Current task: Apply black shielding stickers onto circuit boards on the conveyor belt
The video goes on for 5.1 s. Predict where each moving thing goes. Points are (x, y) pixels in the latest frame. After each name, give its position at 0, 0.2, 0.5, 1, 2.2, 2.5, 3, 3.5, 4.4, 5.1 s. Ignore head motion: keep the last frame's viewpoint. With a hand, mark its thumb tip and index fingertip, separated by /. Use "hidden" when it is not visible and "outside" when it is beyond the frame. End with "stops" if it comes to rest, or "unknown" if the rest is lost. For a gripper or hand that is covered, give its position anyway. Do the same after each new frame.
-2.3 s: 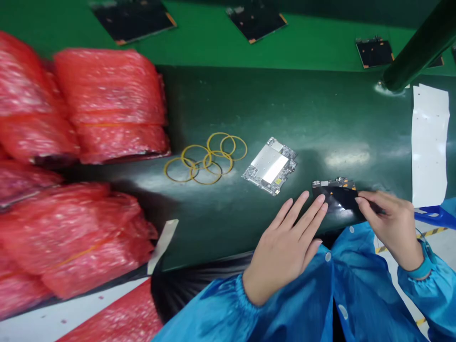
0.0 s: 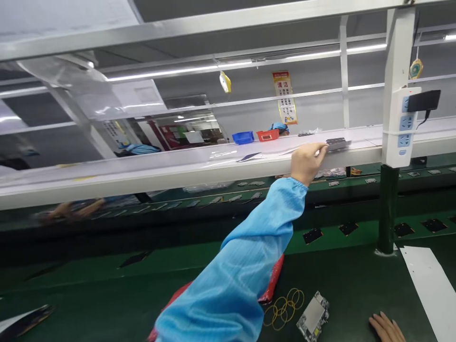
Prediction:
white sheet of black stickers: (335, 145) (344, 166) (438, 276) (441, 296) (452, 307) (449, 303) outside (451, 315) (448, 304) (454, 307)
left hand: (326, 146)/(329, 147) (323, 183)/(329, 180) outside outside outside outside outside (437, 301)/(423, 262) outside outside

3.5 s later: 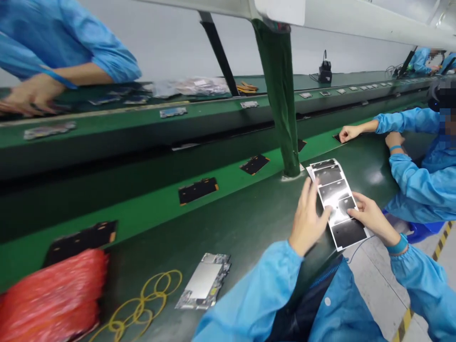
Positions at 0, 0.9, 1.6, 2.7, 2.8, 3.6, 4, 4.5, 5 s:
circuit board with silver shield: (204, 281) (204, 281) (204, 281) (204, 281) (204, 281) (229, 279) (260, 302) (270, 291) (270, 291)
black shielding sticker: (349, 234) (350, 221) (351, 218) (352, 242) (336, 242) (299, 257) (292, 267) (268, 294) (270, 294)
left hand: (330, 203)/(322, 179) (349, 218)/(354, 210) (351, 219)/(354, 210) (335, 213)/(346, 209) (328, 237)/(334, 228) (222, 305)/(217, 280) (238, 303)/(243, 280) (249, 334)/(227, 298) outside/(248, 335)
right hand: (345, 209)/(343, 193) (358, 214)/(355, 213) (359, 211)/(358, 212) (369, 233)/(370, 237) (352, 232)/(353, 236) (305, 246)/(314, 246) (295, 256)/(308, 258) (272, 276)/(288, 276) (274, 277)/(287, 278)

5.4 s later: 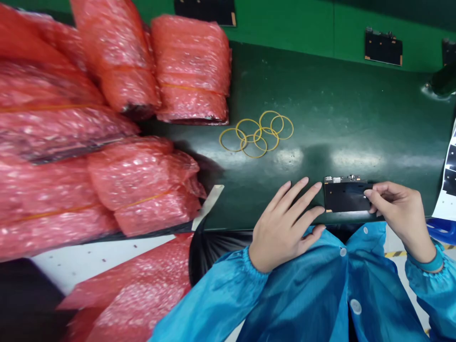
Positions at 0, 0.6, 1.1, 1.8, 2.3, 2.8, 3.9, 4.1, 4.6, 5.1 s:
black shielding sticker: (348, 198) (348, 197) (348, 196) (345, 196) (340, 192) (347, 194) hidden hidden hidden hidden
red bubble wrap bundle: (146, 186) (146, 186) (146, 186) (146, 186) (146, 186) (146, 186) (151, 182) (157, 181) (170, 176) (308, 122)
left hand: (321, 220)/(321, 211) (321, 221)/(321, 212) (322, 221)/(321, 212) (323, 226)/(336, 205) (324, 227)/(335, 204) (330, 199)/(351, 172) (146, 194)/(156, 183) (158, 189)/(162, 195) (214, 193)/(228, 193) (313, 164)/(304, 160)
right hand: (364, 190)/(366, 197) (364, 191)/(367, 197) (363, 191)/(366, 197) (382, 190)/(375, 188) (328, 225)/(331, 188) (388, 184)/(405, 153) (358, 178)/(352, 159) (311, 185)/(298, 171) (167, 172)/(196, 169) (314, 120)/(320, 117)

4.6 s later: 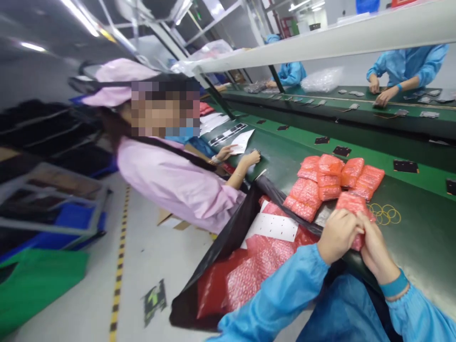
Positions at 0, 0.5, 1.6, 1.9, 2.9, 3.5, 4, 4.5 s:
red bubble wrap bundle: (354, 213) (410, 215) outside outside outside outside outside outside
circuit board with silver shield: hidden hidden hidden hidden outside (448, 270) stops
left hand: (359, 227)/(358, 231) (406, 241)/(400, 236) (385, 204)/(387, 197) outside/(442, 196) (445, 217)/(443, 221) (437, 250)/(431, 213) (410, 191)/(412, 168) (404, 195)/(411, 176)
right hand: (356, 211)/(353, 214) (414, 216)/(416, 215) outside outside outside outside outside outside

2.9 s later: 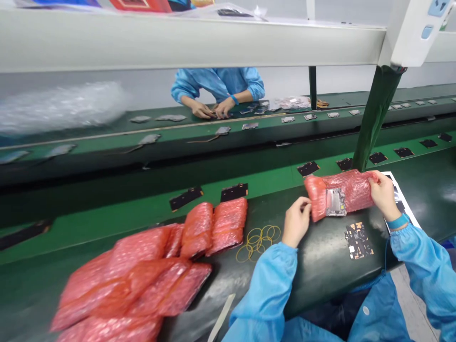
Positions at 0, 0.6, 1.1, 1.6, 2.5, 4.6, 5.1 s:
red bubble wrap bundle: (341, 193) (336, 193) (343, 186) (350, 178) (383, 170) hidden hidden
circuit board with copper patches: (358, 240) (358, 240) (358, 240) (358, 240) (358, 240) (348, 248) (362, 237)
circuit board with silver shield: (336, 201) (330, 239) stops
circuit board with copper patches: hidden hidden (313, 207) (315, 199) (302, 198) (299, 207) (299, 207)
left hand: (312, 202)/(313, 205) (314, 236)/(292, 215) (280, 202)/(268, 182) (283, 205)/(279, 185) (302, 198)/(303, 196) unknown
right hand: (368, 176)/(362, 176) (369, 169)/(362, 169) (374, 160)/(371, 160) (395, 150)/(395, 150) (433, 141)/(435, 136) (338, 265)/(327, 259) (359, 263)/(348, 247)

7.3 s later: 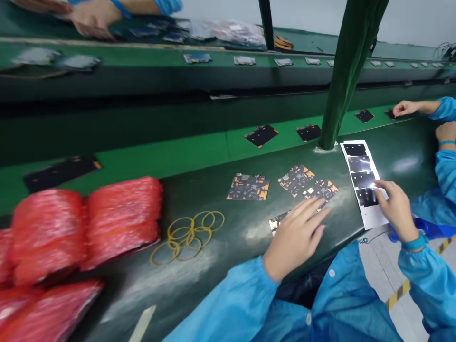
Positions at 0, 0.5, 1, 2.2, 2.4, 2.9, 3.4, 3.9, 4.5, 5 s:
circuit board with copper patches: (284, 224) (284, 223) (284, 223) (284, 223) (284, 223) (292, 239) (296, 248) (309, 251) (304, 240) (304, 240)
black shielding sticker: (368, 197) (375, 191) (375, 189) (343, 208) (327, 220) (313, 236) (324, 221) (322, 222) (302, 241) (301, 243)
left hand: (322, 223)/(333, 208) (374, 195)/(377, 180) (372, 191)/(377, 180) (333, 211)/(342, 208) (309, 224)/(312, 205) (291, 260)/(278, 222) (284, 270)/(298, 240) (290, 263)/(302, 232) (281, 280)/(281, 265) (281, 279)/(283, 265)
right hand: (374, 190)/(370, 184) (383, 186)/(379, 180) (383, 184)/(378, 185) (361, 207)/(360, 199) (343, 212)/(344, 215) (323, 225)/(330, 230) (334, 214)/(341, 216) (332, 214)/(339, 218) (313, 230)/(321, 234) (313, 233)/(319, 236)

